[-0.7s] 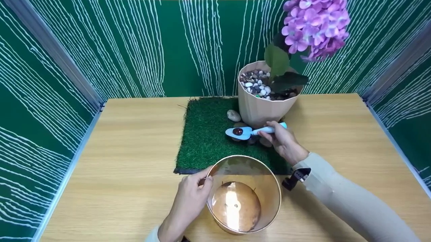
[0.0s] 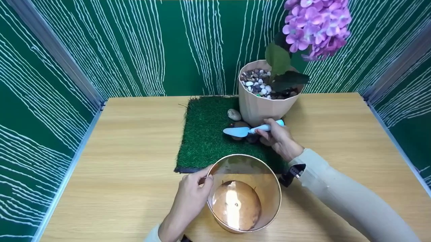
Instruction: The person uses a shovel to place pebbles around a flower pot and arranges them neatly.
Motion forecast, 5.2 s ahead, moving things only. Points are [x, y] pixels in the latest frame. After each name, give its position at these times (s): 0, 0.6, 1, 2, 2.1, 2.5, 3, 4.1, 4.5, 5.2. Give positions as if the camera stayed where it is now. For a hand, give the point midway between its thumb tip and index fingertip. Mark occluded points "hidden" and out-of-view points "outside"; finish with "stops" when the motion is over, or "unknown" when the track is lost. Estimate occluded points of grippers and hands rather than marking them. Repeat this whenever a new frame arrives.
light blue garden shovel: [252, 130] [255, 132] [265, 131] [286, 137] [290, 138] [302, 139] [313, 139] [315, 144] [312, 146] [308, 145]
right hand: [271, 123] [277, 121] [287, 121] [313, 125] [316, 127] [329, 130] [333, 136] [320, 154] [316, 161] [313, 164]

